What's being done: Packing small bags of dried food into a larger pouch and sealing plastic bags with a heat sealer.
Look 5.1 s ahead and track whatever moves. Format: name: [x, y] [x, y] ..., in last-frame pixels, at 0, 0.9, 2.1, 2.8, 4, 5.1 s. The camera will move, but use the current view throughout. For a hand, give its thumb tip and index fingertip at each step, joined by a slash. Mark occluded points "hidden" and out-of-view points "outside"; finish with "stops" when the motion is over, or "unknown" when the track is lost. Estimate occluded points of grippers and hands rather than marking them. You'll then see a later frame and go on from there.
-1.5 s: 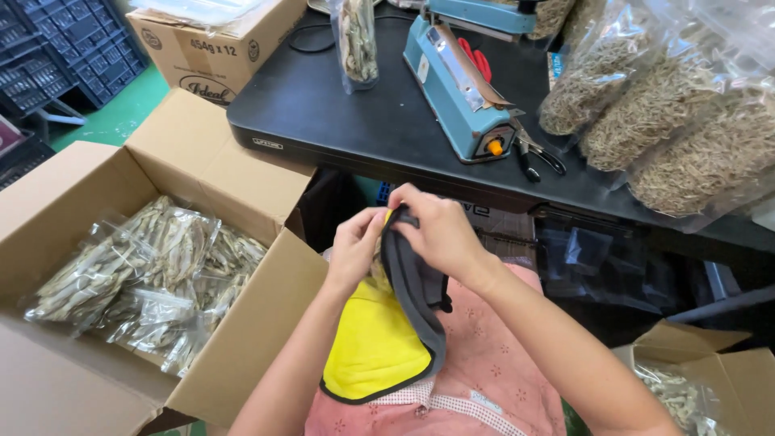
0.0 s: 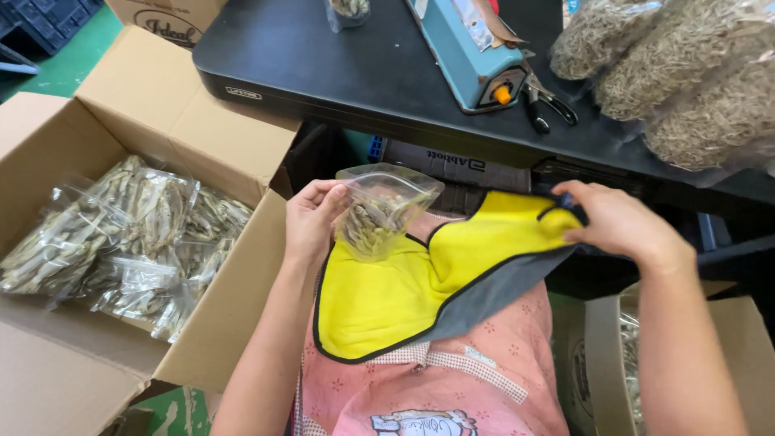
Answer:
yellow and grey cloth: [430, 279] [438, 245] stops
small clear bag of dried fish: [379, 213] [380, 265] [368, 270] [374, 265] [367, 268] [405, 124]
left hand: [345, 187]/[348, 187] [380, 304]/[394, 274] [372, 325]/[388, 270] [379, 322]/[392, 267] [379, 322]/[390, 266] [328, 146]/[334, 117]
right hand: [564, 240]/[549, 194] [406, 260]/[399, 244] [407, 277]/[403, 273] [395, 262]/[399, 260] [365, 240]/[368, 239] [475, 110]/[475, 113]

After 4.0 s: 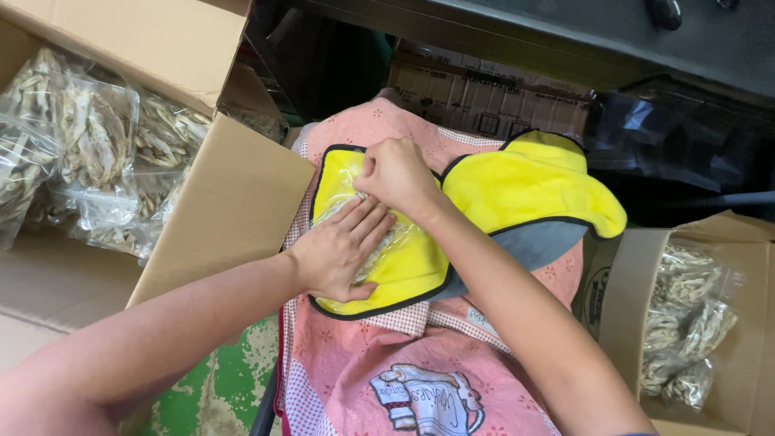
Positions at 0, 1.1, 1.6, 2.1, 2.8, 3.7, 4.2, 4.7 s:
small clear bag of dried fish: [361, 218] [403, 22] outside outside outside outside outside outside
left hand: [372, 288]/[390, 219] [263, 66]/outside outside outside outside outside outside outside
right hand: [359, 179]/[364, 177] outside/[549, 0] unknown

